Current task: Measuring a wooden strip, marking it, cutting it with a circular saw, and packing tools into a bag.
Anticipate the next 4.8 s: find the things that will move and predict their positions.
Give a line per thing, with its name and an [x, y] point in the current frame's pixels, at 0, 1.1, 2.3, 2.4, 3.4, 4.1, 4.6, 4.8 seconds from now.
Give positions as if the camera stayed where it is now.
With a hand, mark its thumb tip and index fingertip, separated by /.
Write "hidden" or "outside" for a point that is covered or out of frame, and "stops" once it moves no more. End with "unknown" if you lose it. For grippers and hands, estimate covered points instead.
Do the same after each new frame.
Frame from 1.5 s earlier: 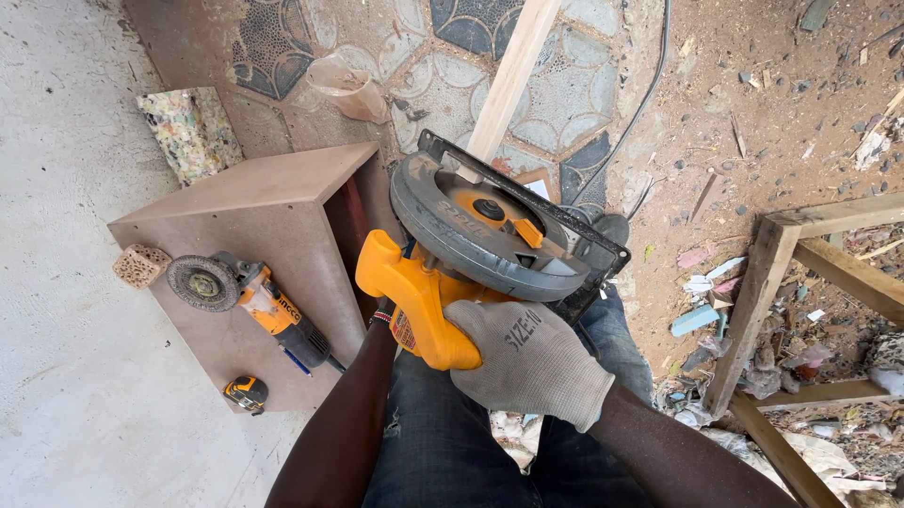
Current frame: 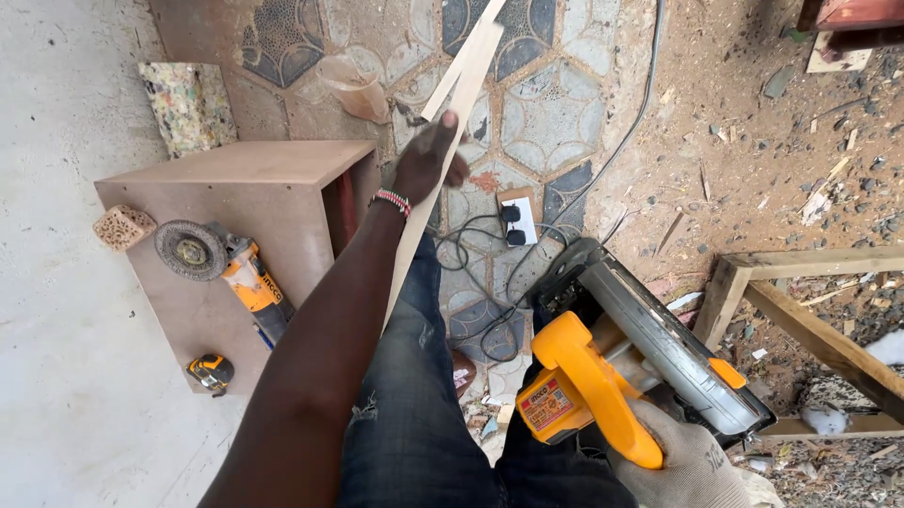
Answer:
orange circular saw: [636, 360] [499, 297] [474, 282] [473, 282] [461, 276] stops
long wooden strip: [441, 155] [516, 121] [498, 116] [502, 117] [493, 115] [510, 118] [515, 116] [517, 117]
left hand: [452, 119]/[457, 139] [423, 254]/[428, 275] [413, 260]/[427, 259] [413, 261]/[425, 261] [425, 281]/[425, 278] [418, 306]/[420, 300] stops
right hand: [615, 447]/[607, 404] [489, 400]/[483, 380] [447, 403]/[454, 374] [445, 403]/[454, 374] [429, 387]/[445, 371] [433, 393]/[441, 371] [432, 392]/[439, 369] [430, 391]/[433, 365]

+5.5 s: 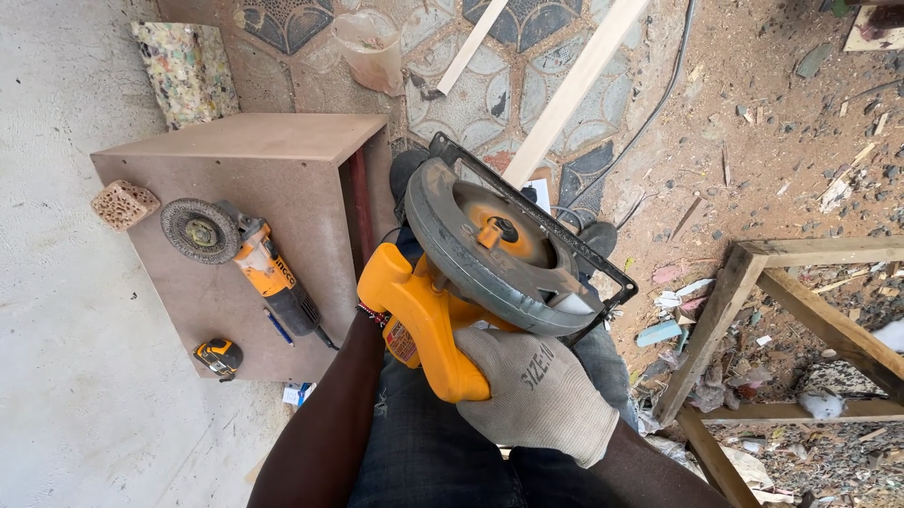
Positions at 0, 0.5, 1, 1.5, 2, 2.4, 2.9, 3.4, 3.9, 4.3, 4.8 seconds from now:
orange circular saw: [483, 268] [501, 279] [620, 339] [571, 303] [461, 234] [447, 131] outside outside outside stops
long wooden strip: [558, 110] [273, 431] [313, 390] [219, 402] [208, 386] [198, 388] [212, 400] stops
short wooden piece: [472, 45] [472, 45] [472, 45] [472, 45] [472, 45] [472, 45] [472, 45] [472, 45] [472, 45] [465, 46] [519, 68]
short wooden piece: hidden [595, 112] [595, 112] [595, 112] [595, 112] [595, 112] [595, 112] [595, 112] [595, 112] [607, 99] [640, 92]
left hand: [442, 294]/[448, 283] [454, 284]/[462, 272] [400, 292]/[396, 293] [214, 364]/[213, 371] [193, 367]/[183, 376] [189, 377]/[134, 378] unknown
right hand: [454, 385]/[454, 362] [472, 388]/[470, 358] [600, 427]/[594, 396] [569, 373]/[561, 335] [456, 247]/[483, 271] [450, 115]/[460, 131] outside outside [448, 147]/[439, 141] [544, 134]/[570, 149] [605, 140]/[596, 142]

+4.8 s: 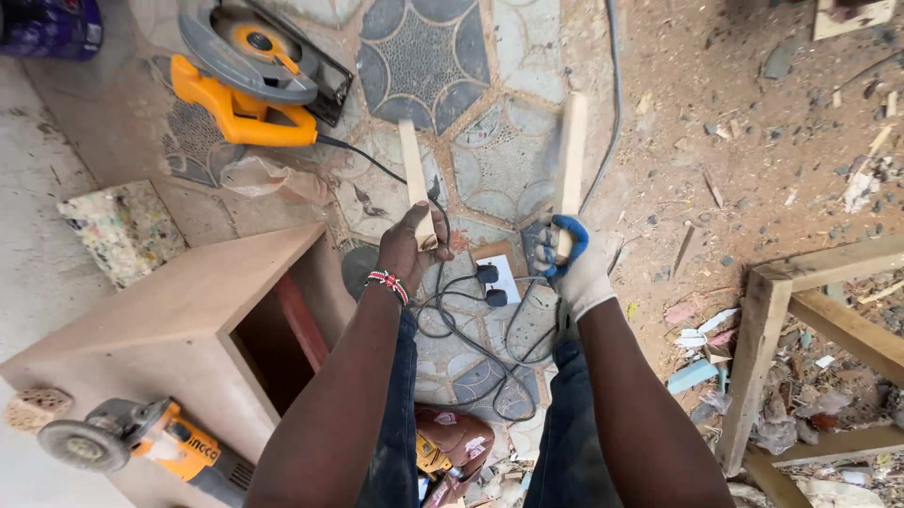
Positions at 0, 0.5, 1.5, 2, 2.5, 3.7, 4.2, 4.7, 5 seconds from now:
short wooden piece: [417, 183] [793, 335] outside outside outside outside outside outside outside
short wooden piece: [569, 172] outside outside outside outside outside outside outside outside
brown floral bag: hidden hidden [427, 484] [427, 484] [427, 484] [414, 451] [420, 478] [422, 487] [424, 494]
left hand: [430, 205]/[441, 217] [688, 429]/[659, 372] outside outside outside outside/[486, 507] outside [462, 506]/[482, 497] outside/[483, 506]
right hand: [554, 219]/[546, 221] [749, 467]/[727, 436] outside outside outside [434, 458]/[428, 449] [436, 480]/[422, 467] [445, 489]/[424, 470] [431, 496]/[413, 478]

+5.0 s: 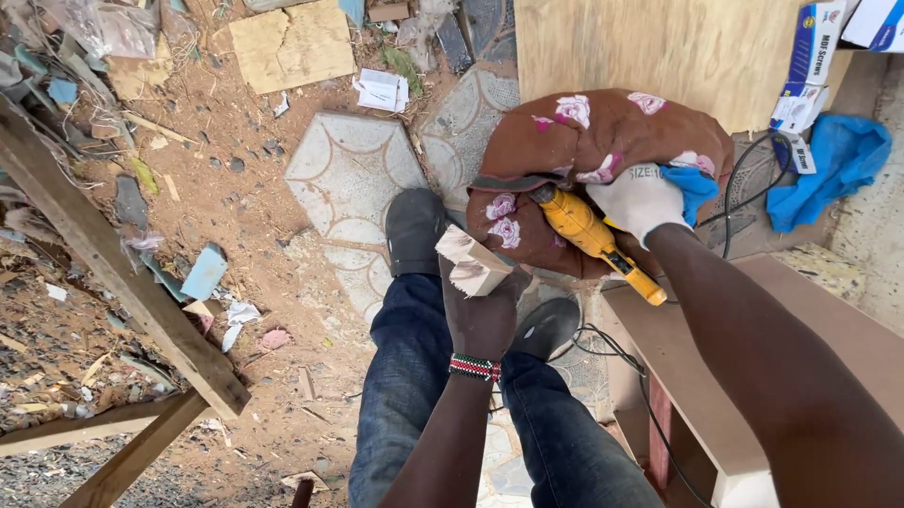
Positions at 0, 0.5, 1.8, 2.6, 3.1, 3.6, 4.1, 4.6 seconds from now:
short wooden piece: [460, 247] [476, 247] [481, 232] [497, 242] [488, 243] [528, 213] [576, 297] [523, 345]
short wooden piece: [477, 275] [490, 277] [493, 261] [505, 271] [496, 271] [525, 241] [544, 312] [503, 346]
yellow and black hammer: hidden hidden hidden hidden hidden [752, 346] [654, 426] [581, 403]
left hand: [525, 268]/[482, 232] [528, 272]/[498, 248] [531, 259]/[508, 231] [529, 270]/[508, 237] [526, 271]/[497, 235] [565, 261]/[528, 216] [560, 326]/[554, 289] [525, 340]/[502, 326]
right hand: [582, 179]/[608, 171] [563, 174]/[598, 190] [585, 189]/[598, 190] [593, 196]/[611, 196] [583, 199]/[597, 187] [702, 369]/[703, 354] [621, 430]/[636, 410] [524, 354]/[529, 353]

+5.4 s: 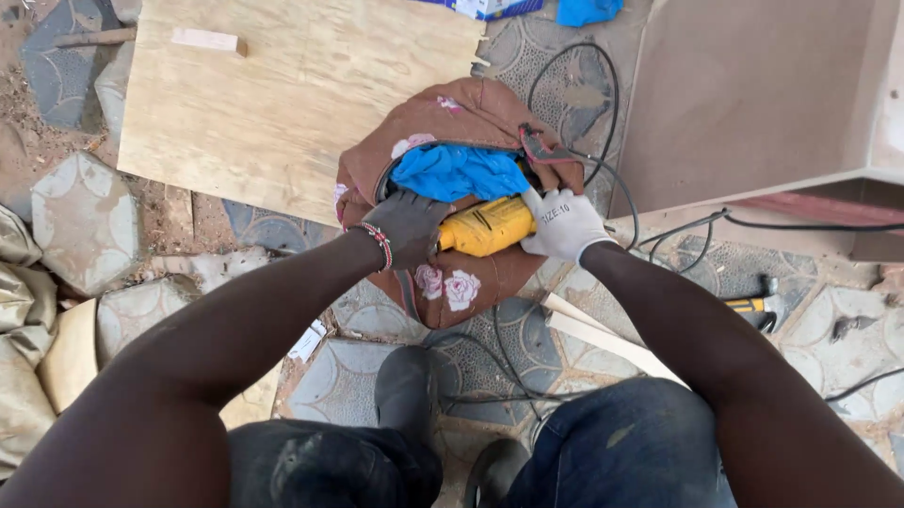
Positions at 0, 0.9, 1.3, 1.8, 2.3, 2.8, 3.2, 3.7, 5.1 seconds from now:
yellow electric drill: [489, 227] [575, 97] [515, 91] [448, 106] stops
brown floral bag: [459, 200] [449, 208] [451, 225] [455, 205] [439, 196] [438, 196] [468, 217] [446, 196] [469, 215]
blue plastic bag: [459, 171] [459, 171] [459, 171] [502, 154] [427, 137] [398, 196] [497, 214] [453, 205] [498, 248]
left hand: [433, 240]/[444, 203] [449, 346]/[461, 314] [452, 386]/[492, 331] [437, 255]/[429, 258] [395, 147]/[382, 116] [397, 111]/[408, 93] [429, 156]/[445, 145] [423, 133]/[436, 149] [454, 229]/[443, 200]
right hand: [523, 244]/[531, 196] [562, 134]/[585, 139] [542, 108]/[556, 98] [511, 160]/[524, 176] [410, 154]/[467, 103] [400, 218]/[405, 155] [500, 274]/[520, 261] [446, 257]/[458, 230] [505, 264]/[500, 275]

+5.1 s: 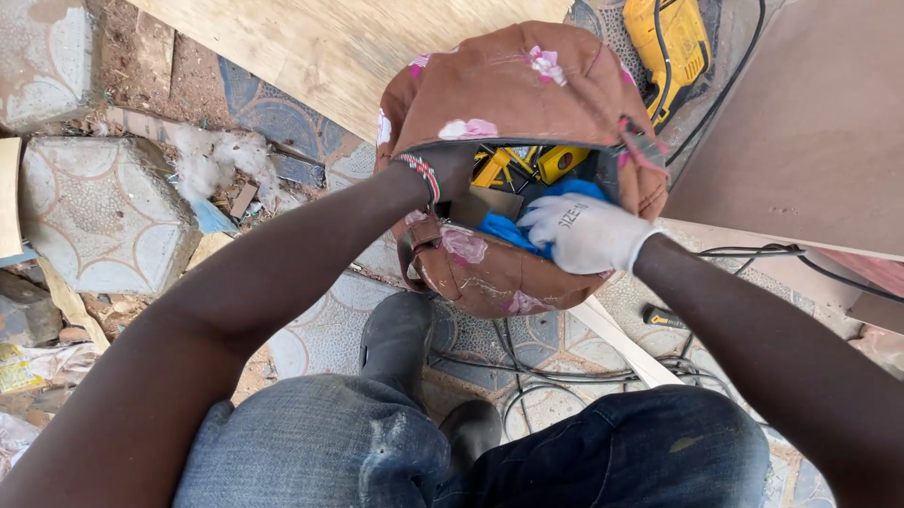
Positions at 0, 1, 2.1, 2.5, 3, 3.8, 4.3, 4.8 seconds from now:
brown floral bag: [520, 169] [517, 164] [504, 185] [502, 185] [496, 179] [505, 179] stops
blue plastic bag: [537, 214] [509, 209] [548, 201] [545, 204] [533, 212] stops
yellow jigsaw with metal base: [544, 161] [503, 138] [501, 171] [496, 169] [483, 159] [502, 172] [510, 183] [473, 149]
left hand: [490, 178]/[487, 140] [472, 154]/[464, 157] [503, 180]/[484, 154] [492, 156]/[488, 174] [452, 135]/[448, 141] [467, 162]/[462, 164] [501, 207]/[502, 164] [470, 166]/[452, 148]
right hand: [548, 238]/[535, 246] [532, 174]/[540, 149] [473, 256]/[471, 247] [479, 263]/[484, 246] [465, 213]/[448, 206] [481, 215]/[492, 216] [550, 162]/[550, 173] [533, 155]/[535, 161]

